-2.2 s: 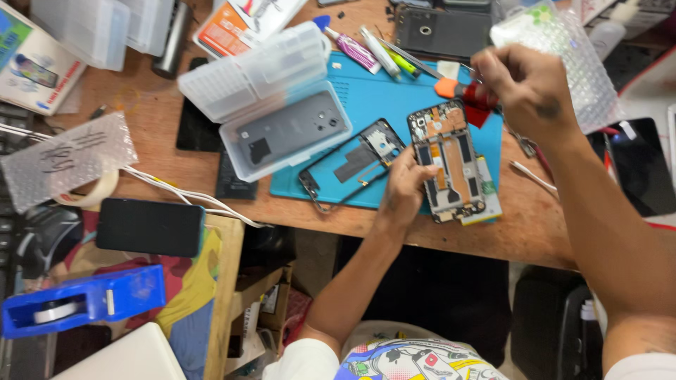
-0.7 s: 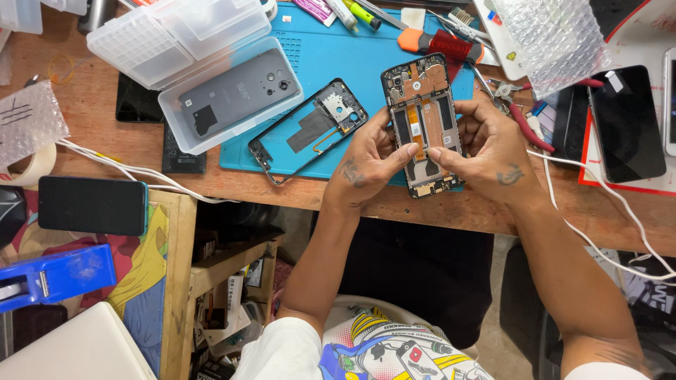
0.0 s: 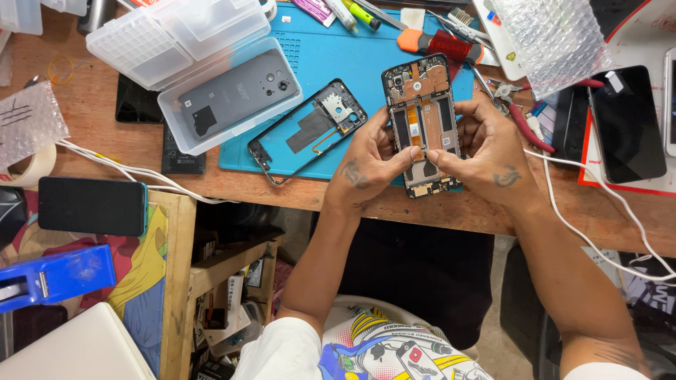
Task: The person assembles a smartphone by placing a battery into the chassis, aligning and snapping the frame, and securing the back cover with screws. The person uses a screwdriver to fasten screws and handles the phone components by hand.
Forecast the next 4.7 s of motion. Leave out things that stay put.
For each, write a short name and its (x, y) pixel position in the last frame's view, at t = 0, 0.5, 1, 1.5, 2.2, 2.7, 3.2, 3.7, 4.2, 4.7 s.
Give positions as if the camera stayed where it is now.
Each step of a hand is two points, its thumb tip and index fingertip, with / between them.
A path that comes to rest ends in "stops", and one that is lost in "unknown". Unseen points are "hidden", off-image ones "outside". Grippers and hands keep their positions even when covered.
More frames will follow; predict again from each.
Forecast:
left hand: (419, 151)/(416, 107) (420, 151)/(417, 106) (421, 149)/(418, 109) (417, 147)/(419, 111) (417, 146)/(419, 108) (416, 142)/(416, 108) stops

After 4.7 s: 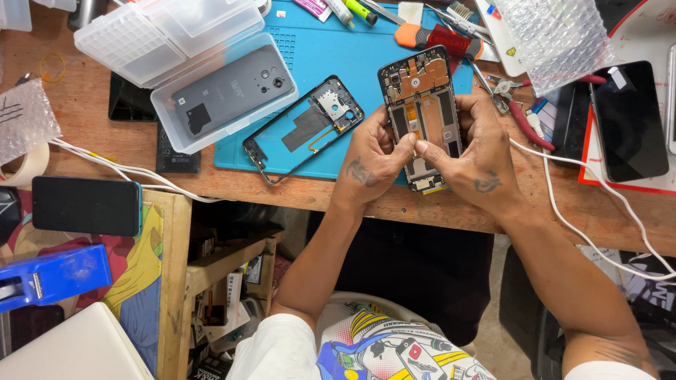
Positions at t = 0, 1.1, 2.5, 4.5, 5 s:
open smartphone chassis: (421, 118) (419, 120) (419, 122) (342, 126) (340, 125)
left hand: (413, 135)/(416, 107) (411, 120)/(420, 114) (407, 118)/(417, 116) (325, 123)/(338, 121) (324, 121)/(339, 121)
right hand: (419, 143)/(442, 106) (416, 149)/(441, 111) (446, 127)/(451, 115) outside outside

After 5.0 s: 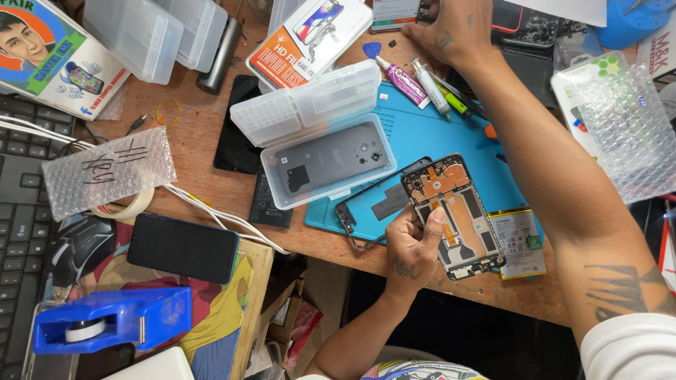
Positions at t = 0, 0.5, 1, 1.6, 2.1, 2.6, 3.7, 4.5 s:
open smartphone chassis: (453, 216) (452, 214) (453, 214) (453, 214) (455, 214) (454, 214) (453, 213) (464, 234)
left hand: (440, 212)/(448, 211) (440, 210)/(446, 211) (441, 211)/(447, 213) (441, 209)/(447, 212) (444, 210)/(448, 214) (442, 210)/(447, 215) (442, 211)/(448, 210) (457, 227)/(459, 224)
right hand: (405, 26)/(426, 8) (407, 26)/(420, 8) (401, 30)/(424, 11) (404, 32)/(421, 15) (399, 27)/(418, 11) (401, 30)/(419, 13) (439, 17)/(451, 3) (510, 242)/(503, 218)

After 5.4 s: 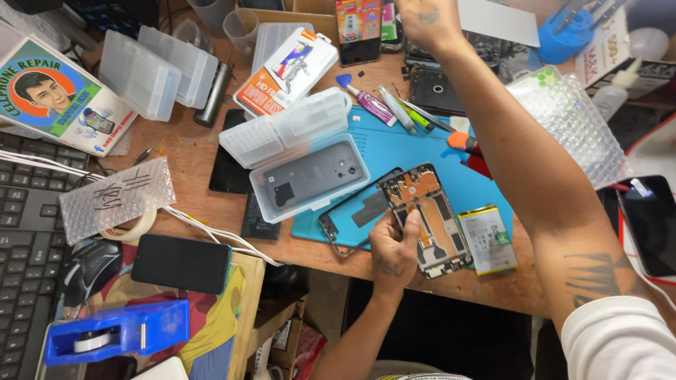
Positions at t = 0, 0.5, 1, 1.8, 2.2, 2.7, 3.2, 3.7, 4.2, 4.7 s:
open smartphone chassis: (427, 221) (424, 215) (425, 215) (449, 239) (439, 240) (433, 232) (465, 229) (479, 229) (483, 229) (485, 230)
yellow-edged phone battery: (488, 241) (488, 241) (488, 241) (488, 241) (485, 241) (491, 237) (548, 238) (507, 242) (481, 238) (478, 236)
left hand: (416, 213)/(423, 212) (413, 209)/(421, 210) (415, 208)/(422, 213) (443, 230)/(443, 240) (430, 233)/(435, 239) (423, 224)/(429, 237) (457, 215)/(465, 221) (455, 235)/(469, 221) (469, 236)/(477, 222) (474, 234)/(479, 224)

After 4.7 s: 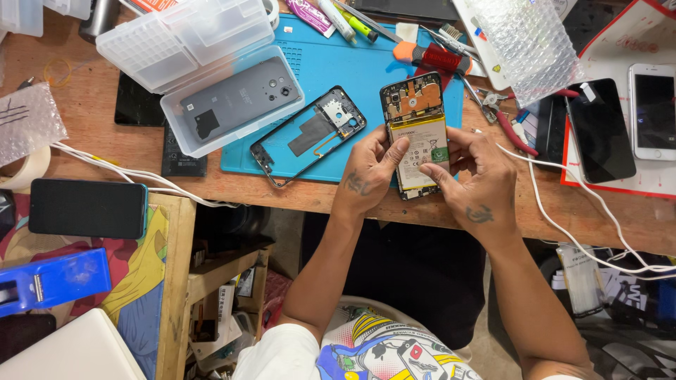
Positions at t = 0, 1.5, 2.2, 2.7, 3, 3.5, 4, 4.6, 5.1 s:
open smartphone chassis: (418, 136) (427, 150) (430, 160) (424, 165) (422, 166) (421, 167) (407, 154) (404, 145) (419, 153)
yellow-edged phone battery: (420, 152) (429, 168) (429, 179) (425, 187) (424, 188) (423, 191) (414, 171) (411, 162) (423, 171)
left hand: (407, 141)/(415, 133) (416, 155)/(425, 145) (417, 169)/(422, 164) (417, 156)/(422, 159) (417, 157)/(421, 162) (414, 150)/(423, 156) (399, 134)/(410, 147) (395, 124)/(407, 131) (409, 131)/(420, 147)
right hand: (422, 166)/(442, 129) (449, 144)/(450, 126) (455, 152)/(448, 136) (450, 155)/(440, 141) (447, 155)/(440, 143) (441, 158)/(438, 140) (458, 161)/(441, 151) (432, 186)/(426, 160) (443, 182)/(436, 159)

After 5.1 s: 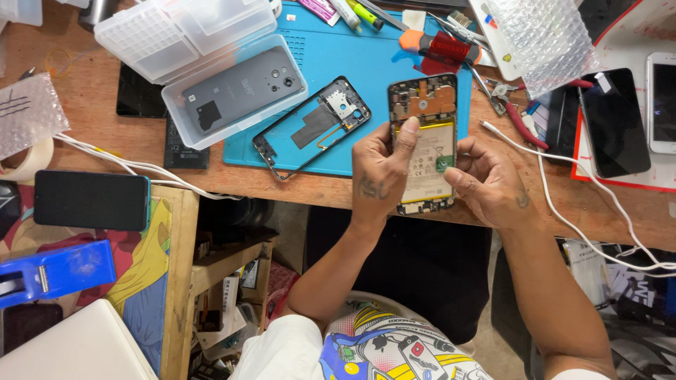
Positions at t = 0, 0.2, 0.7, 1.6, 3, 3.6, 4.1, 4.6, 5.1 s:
open smartphone chassis: (424, 144) (431, 155) (459, 143) (461, 123) (530, 13) (523, 41) (396, 133) (394, 138) (381, 135)
yellow-edged phone battery: (427, 163) (432, 170) (460, 156) (462, 137) (535, 23) (528, 53) (403, 140) (402, 144) (387, 138)
black phone midframe: (312, 127) (312, 127) (317, 127) (335, 129) (354, 156) (317, 153) (301, 158) (307, 159) (303, 150)
plain bubble wrap sleeve: (544, 39) (544, 39) (544, 39) (544, 39) (534, 87) (471, 62) (373, 159) (373, 163) (364, 158)
left hand: (414, 120)/(425, 137) (427, 129)/(429, 142) (318, 136)/(298, 115) (355, 158)/(314, 109) (363, 164)/(349, 126) (329, 161)/(312, 126) (313, 161)/(295, 133) (325, 164)/(296, 132) (322, 156)/(291, 126)
right hand: (448, 173)/(441, 149) (455, 179)/(443, 146) (483, 166)/(475, 135) (487, 144)/(477, 116) (550, 19)/outside (549, 51)/(539, 22) (413, 137)/(397, 117) (411, 142)/(407, 113) (379, 162)/(379, 131)

